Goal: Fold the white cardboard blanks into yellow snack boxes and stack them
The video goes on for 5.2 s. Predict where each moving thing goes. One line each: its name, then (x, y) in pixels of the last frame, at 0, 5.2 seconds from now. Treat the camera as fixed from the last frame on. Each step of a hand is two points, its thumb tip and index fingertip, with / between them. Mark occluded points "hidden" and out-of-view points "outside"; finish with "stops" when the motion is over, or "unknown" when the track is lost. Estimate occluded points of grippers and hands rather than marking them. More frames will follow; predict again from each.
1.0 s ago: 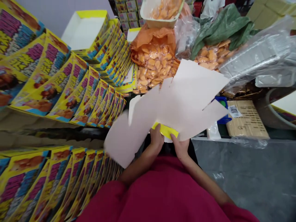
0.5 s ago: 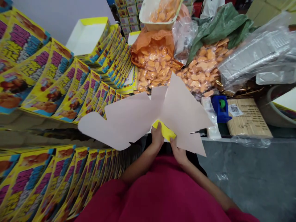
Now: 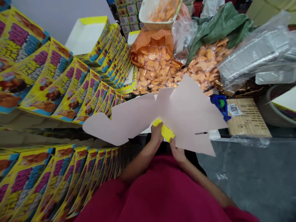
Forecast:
left hand: (165, 123)/(162, 121) (164, 131)/(164, 130)
right hand: (171, 139)/(172, 133) (175, 126)/(176, 121)

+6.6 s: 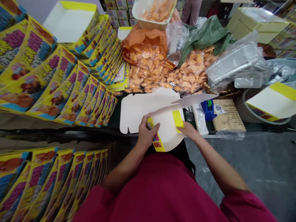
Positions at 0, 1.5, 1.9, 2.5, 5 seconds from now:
white and yellow cardboard box blank: (147, 108) (147, 108) (147, 108) (147, 108) (147, 115)
left hand: (159, 124)/(154, 117) (76, 206)/(92, 171) (69, 207)/(83, 178) (111, 135)/(107, 134) unknown

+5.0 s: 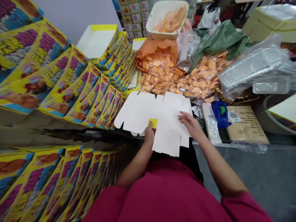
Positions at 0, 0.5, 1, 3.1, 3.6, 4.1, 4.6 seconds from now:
white and yellow cardboard box blank: (157, 120) (165, 121) (166, 121) (178, 114) (171, 114) (169, 103) (168, 121)
right hand: (180, 122)/(175, 116) (189, 138)/(193, 126) (191, 132)/(191, 130) (183, 138)/(193, 125) (193, 134)/(204, 128) (177, 130)/(184, 123) (173, 141)/(175, 134)

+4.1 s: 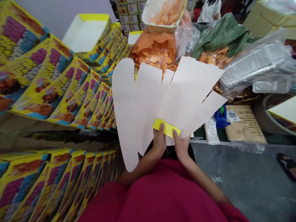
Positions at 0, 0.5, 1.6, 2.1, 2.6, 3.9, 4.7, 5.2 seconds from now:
white and yellow cardboard box blank: (166, 102) (164, 121) (172, 119) (173, 115) (173, 116) (172, 126) (172, 119) (171, 116)
right hand: (174, 130)/(181, 123) (170, 141)/(172, 134) (170, 143)/(174, 134) (189, 136)/(190, 132) unknown

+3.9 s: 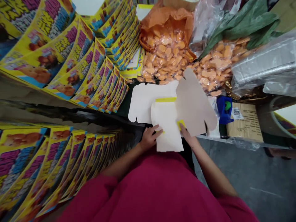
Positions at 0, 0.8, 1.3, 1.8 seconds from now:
white and yellow cardboard box blank: (175, 116) (175, 109) (175, 106) (188, 109)
left hand: (160, 138)/(162, 133) (161, 120)/(159, 113) (166, 124)/(166, 125) (166, 121)/(159, 102)

